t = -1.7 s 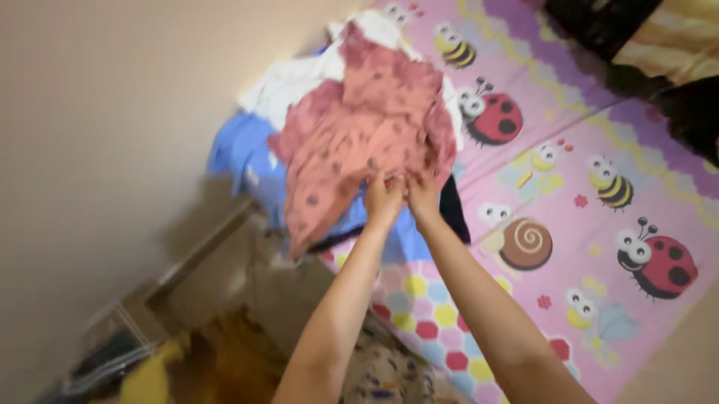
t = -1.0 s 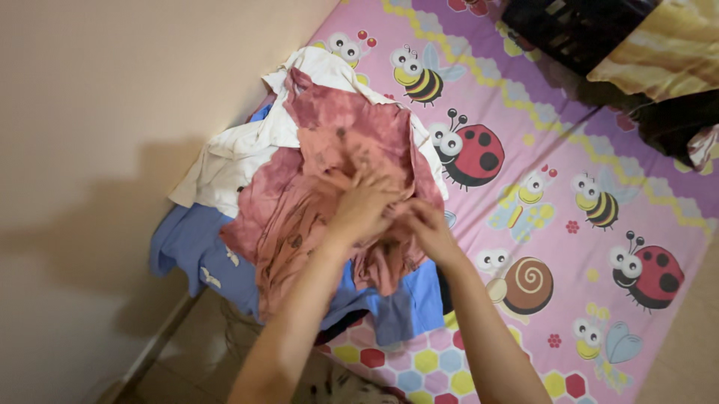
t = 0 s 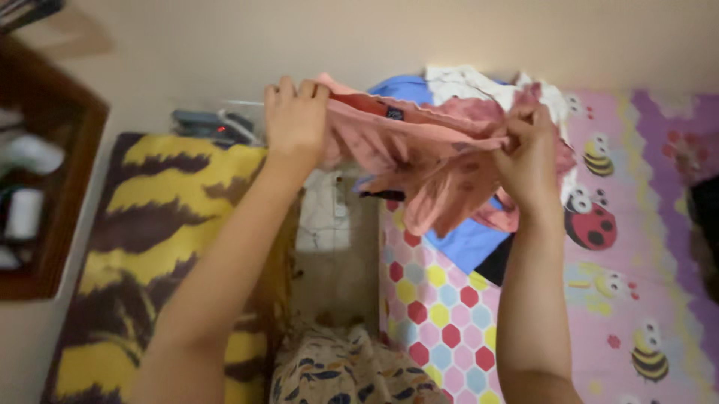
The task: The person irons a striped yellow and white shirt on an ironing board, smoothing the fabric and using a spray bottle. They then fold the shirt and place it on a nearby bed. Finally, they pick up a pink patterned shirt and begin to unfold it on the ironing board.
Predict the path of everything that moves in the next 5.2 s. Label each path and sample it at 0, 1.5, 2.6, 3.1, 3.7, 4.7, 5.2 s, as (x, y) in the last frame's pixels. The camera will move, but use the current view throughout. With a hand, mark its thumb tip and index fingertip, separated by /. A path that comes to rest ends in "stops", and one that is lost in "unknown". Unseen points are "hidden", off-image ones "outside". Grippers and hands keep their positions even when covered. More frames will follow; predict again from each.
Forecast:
pink leaf-patterned shirt: (421, 157) (240, 227) (171, 230) (214, 262) (106, 391) (71, 401) (114, 366)
left hand: (322, 121)/(323, 94) (219, 193)/(238, 161) (192, 322)/(181, 319) (184, 335)/(157, 359) outside outside outside/(212, 401)
right hand: (501, 145)/(499, 141) (243, 177)/(237, 162) (91, 162)/(75, 165) (137, 181)/(127, 174) outside (77, 289)/(76, 306) (195, 329)/(192, 328)

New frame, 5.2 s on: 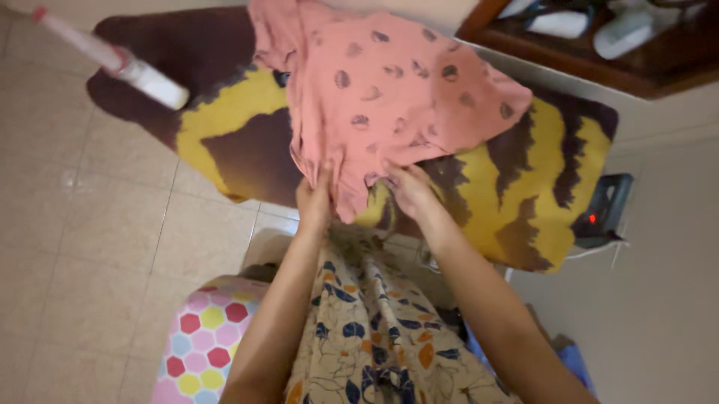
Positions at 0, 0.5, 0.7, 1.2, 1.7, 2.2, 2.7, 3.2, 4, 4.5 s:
pink leaf-patterned shirt: (382, 95) (361, 115) (363, 104) (309, 79) (302, 61) (308, 64) (290, 65) (297, 68) (323, 81) (351, 70)
left hand: (326, 169)/(325, 177) (266, 179)/(268, 188) (258, 156)/(262, 163) (197, 113)/(195, 110) (196, 117)/(182, 119) (151, 75)/(107, 57) (176, 115)/(139, 121) (252, 136)/(248, 128) (387, 125)/(393, 123) (363, 107)/(371, 103)
right hand: (391, 164)/(391, 158) (351, 195)/(356, 203) (301, 102)/(293, 96) outside (229, 56)/(207, 33) (198, 78)/(197, 72) (183, 69)/(178, 59) (255, 67)/(247, 51) (482, 117)/(471, 107) (516, 96)/(507, 83)

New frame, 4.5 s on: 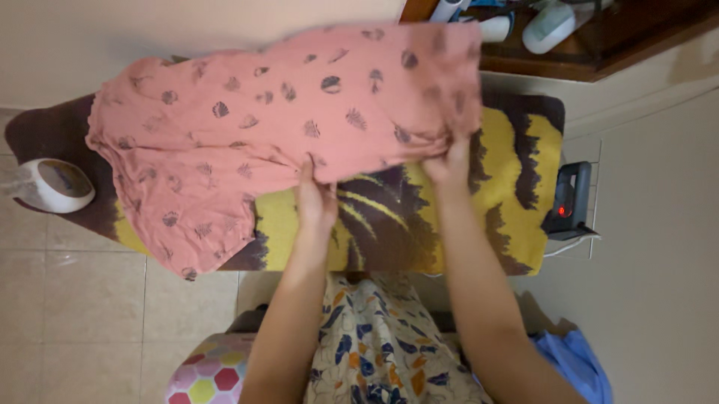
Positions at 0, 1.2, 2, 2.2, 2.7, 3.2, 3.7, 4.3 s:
pink leaf-patterned shirt: (281, 123) (293, 138) (343, 143) (339, 150) (337, 128) (337, 141) (312, 157) (316, 160)
left hand: (303, 157)/(312, 150) (392, 205)/(384, 210) (428, 140)/(434, 137) (435, 109)/(429, 101) (465, 76)/(476, 64) (421, 238)/(425, 213) (263, 216)/(263, 213) (255, 225)/(252, 223)
right hand: (455, 117)/(444, 103) (453, 217)/(462, 213) (461, 200)/(461, 208) (458, 226)/(467, 229) (470, 239)/(474, 252) (483, 235)/(485, 235) (375, 230)/(373, 223) (374, 206)/(371, 201)

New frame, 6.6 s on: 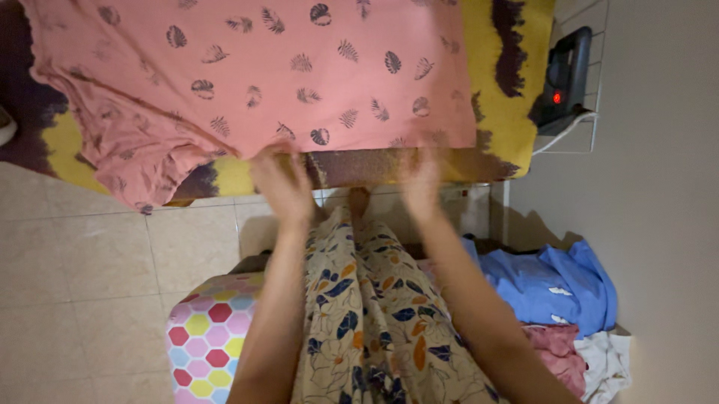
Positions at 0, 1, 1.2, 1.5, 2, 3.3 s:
pink leaf-patterned shirt: (264, 79) (236, 68) (221, 75) (172, 85) (165, 58) (212, 81)
left hand: (287, 152)/(277, 148) (109, 159)/(78, 182) (93, 182)/(100, 195) (73, 218)/(86, 226) (47, 106)/(36, 114) (77, 194)/(105, 195)
right hand: (423, 148)/(425, 135) (200, 190)/(175, 166) (160, 191)/(140, 167) (140, 215)/(136, 211) (46, 82)/(9, 68) (217, 154)/(222, 154)

